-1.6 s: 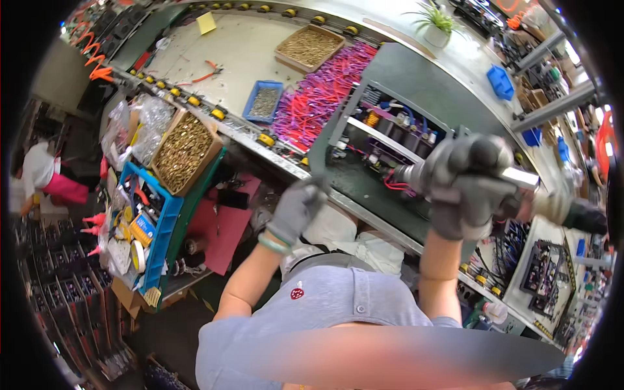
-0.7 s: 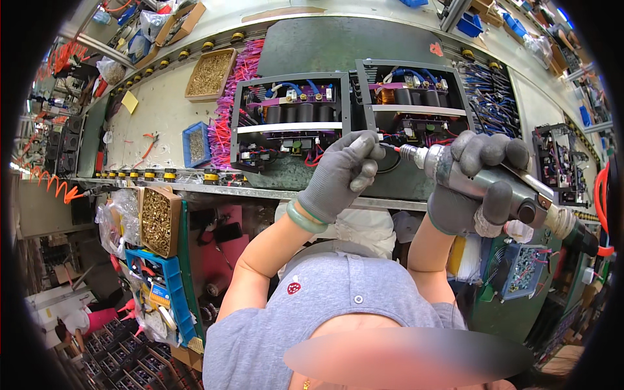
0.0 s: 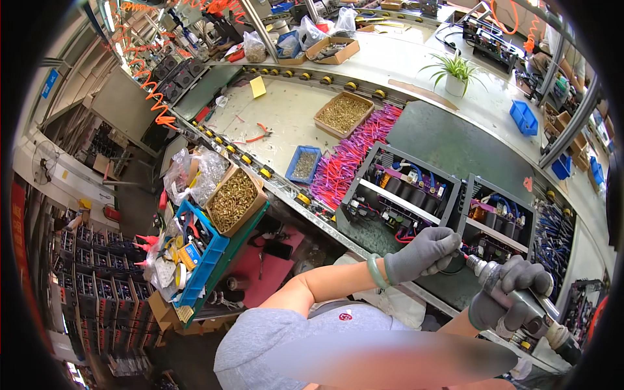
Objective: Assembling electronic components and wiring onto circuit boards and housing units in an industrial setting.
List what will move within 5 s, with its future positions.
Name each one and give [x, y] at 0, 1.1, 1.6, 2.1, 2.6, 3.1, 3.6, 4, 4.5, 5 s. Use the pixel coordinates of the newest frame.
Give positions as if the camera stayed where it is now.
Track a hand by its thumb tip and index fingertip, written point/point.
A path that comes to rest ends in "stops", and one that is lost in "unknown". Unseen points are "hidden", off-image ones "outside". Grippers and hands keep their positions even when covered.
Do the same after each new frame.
pneumatic screwdriver: [522, 302] [543, 299] [560, 276] [545, 192] [526, 169] [564, 219] [515, 368] [506, 355] [497, 350] [497, 350]
dark green pallet board: [444, 171] [444, 171] [444, 171] [444, 171] [444, 171] [444, 171] [444, 171] [441, 189] [416, 161] [373, 137]
dark framed electronics housing: [497, 224] [510, 221] [502, 220] [495, 219] [493, 226] [492, 219] [337, 134] stops
black power cable: hidden hidden hidden hidden hidden hidden [519, 307] [519, 307] [519, 307] [443, 205]
left hand: [457, 234]/[455, 253] [484, 234]/[503, 215] [479, 229]/[484, 182] [474, 228]/[479, 202] [476, 228]/[481, 201] [475, 226]/[480, 200] [488, 180]/[492, 165] [491, 322]/[497, 313] [473, 297]/[474, 289] [407, 238]/[407, 231]
right hand: [520, 332]/[545, 275] [560, 303]/[577, 267] [561, 261]/[575, 241] [523, 175]/[534, 162] [499, 161]/[508, 146] [548, 209]/[547, 176] [513, 351]/[523, 350] [495, 340]/[506, 338] [472, 306]/[491, 299] [453, 219]/[456, 213]

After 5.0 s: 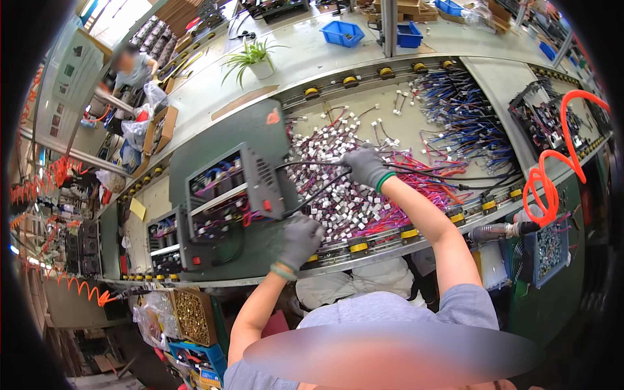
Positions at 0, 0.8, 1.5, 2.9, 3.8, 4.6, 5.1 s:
dark green pallet board: [229, 180] [207, 241] [199, 252] [145, 209] stops
black power cable: [331, 171] [153, 250] [187, 248] hidden hidden hidden hidden
light grey pallet board: [512, 102] [512, 102] hidden [514, 101] [502, 98] [469, 120] [409, 142]
left hand: [323, 228]/[317, 224] [168, 252]/[176, 246] [257, 230]/[236, 221] [219, 268]/[205, 264] [222, 266]/[211, 262] [228, 261]/[218, 257] [231, 254]/[221, 249]
right hand: [350, 172]/[348, 165] [334, 147]/[328, 125] [377, 244]/[377, 237] [526, 157]/[528, 159] [513, 161]/[515, 160] [472, 173]/[478, 170] [359, 224]/[361, 216]

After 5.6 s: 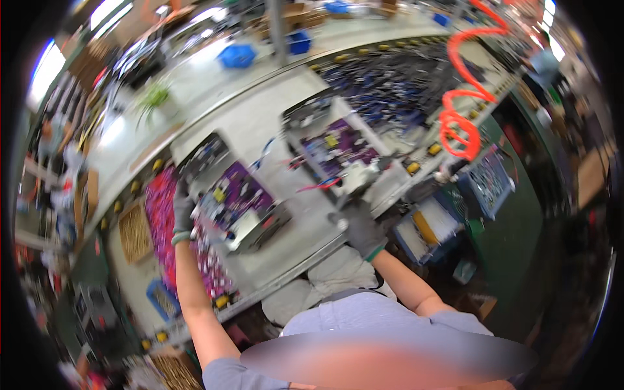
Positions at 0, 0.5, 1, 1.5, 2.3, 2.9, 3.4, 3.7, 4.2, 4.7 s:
metal chassis with purple circuit board: [232, 195] [237, 189] [228, 212] [244, 208] [249, 206] [247, 207] [247, 205] [247, 205] [247, 211] [247, 214]
metal chassis with purple circuit board: [336, 146] [332, 109] [322, 129] [339, 121] [312, 142] stops
left hand: [195, 190]/[187, 175] [199, 221]/[194, 210] [227, 253]/[221, 249] [232, 256]/[220, 251] [182, 207]/[182, 192] [180, 209]/[185, 197] [180, 208]/[186, 197] [180, 207]/[185, 196] [178, 207]/[185, 198] [176, 209]/[184, 199]
right hand: [336, 215]/[341, 200] [355, 133]/[355, 124] [358, 145]/[361, 142] [365, 141]/[364, 133] [243, 160]/[248, 152] [230, 169]/[221, 168] [235, 174]/[236, 171] [249, 162]/[251, 160] [244, 165]/[247, 161] [239, 170]/[242, 164]

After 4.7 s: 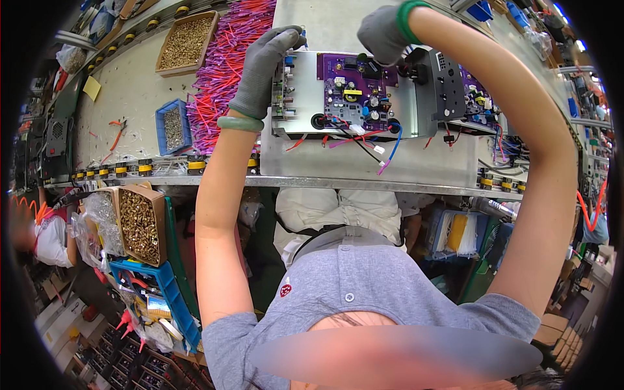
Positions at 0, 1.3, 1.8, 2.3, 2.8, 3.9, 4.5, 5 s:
metal chassis with purple circuit board: [349, 96] [361, 88] stops
blue wire with pink terminal: [395, 148] [383, 150] [403, 91] [395, 96] [389, 101] [388, 96] stops
red wire with pink terminal: [356, 137] [356, 137] [356, 137] [356, 137] [363, 134] [338, 134] [397, 101] [419, 97]
left hand: [290, 33]/[301, 32] [351, 137]/[379, 117] [385, 96]/[392, 83] [387, 101]/[383, 99] [350, 172]/[331, 152] [315, 140]/[316, 134] [392, 131]/[402, 95] [418, 114]/[412, 99]
right hand: [388, 54]/[390, 51] [399, 143]/[392, 140] [390, 95]/[391, 91] [395, 94]/[399, 91] [392, 88]/[391, 92] [357, 147]/[348, 141] [406, 103]/[405, 93] [402, 98]/[404, 95]

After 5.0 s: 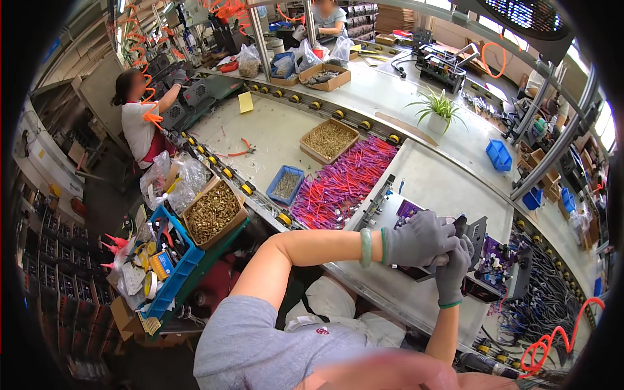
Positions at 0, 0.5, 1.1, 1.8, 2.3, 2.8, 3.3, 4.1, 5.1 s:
metal chassis with purple circuit board: [419, 232] [419, 232] [419, 232] [414, 244] [414, 246] [438, 253] [453, 253] stops
red wire with pink terminal: [450, 249] [447, 241] [444, 241] [439, 258] [436, 253] [460, 263] [466, 267] stops
red-black wire with white connector: [395, 261] [395, 261] [395, 261] [395, 261] [395, 261] [395, 261] [395, 261] [395, 261] [433, 267]
left hand: [444, 256]/[444, 245] [450, 239]/[438, 236] [443, 237]/[437, 238] [365, 207]/[373, 210] [362, 210]/[372, 213] [390, 223]/[395, 222] [438, 256]/[449, 255] [428, 265]/[432, 261] [425, 268]/[430, 262]
right hand: [440, 246]/[441, 245] [443, 243]/[445, 241] [441, 243]/[446, 241] [443, 243]/[448, 245] [443, 253]/[441, 249] [460, 250]/[464, 246] [469, 274]/[466, 260] [439, 291]/[446, 277] [424, 285]/[432, 271]

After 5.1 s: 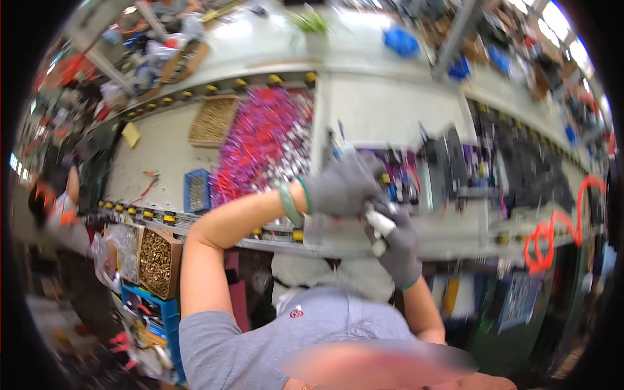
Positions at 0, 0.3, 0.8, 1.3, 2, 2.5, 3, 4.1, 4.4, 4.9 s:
red-black wire with white connector: [369, 207] [363, 198] [356, 175] [344, 167] [344, 168] [346, 167] [342, 159] stops
left hand: [365, 204]/[368, 195] [370, 212]/[367, 195] [361, 153]/[358, 153] [347, 143]/[349, 146] [341, 142]/[346, 149] [355, 155]/[356, 141] [338, 170]/[338, 146] [327, 180]/[331, 152] stops
right hand: [372, 225]/[371, 209] [364, 199]/[369, 187] [366, 191]/[368, 178] [354, 196]/[355, 190] [350, 203]/[353, 199] [363, 180]/[359, 167] [355, 164]/[351, 157] [350, 163]/[351, 161] [347, 164]/[349, 162] [346, 168]/[344, 165]

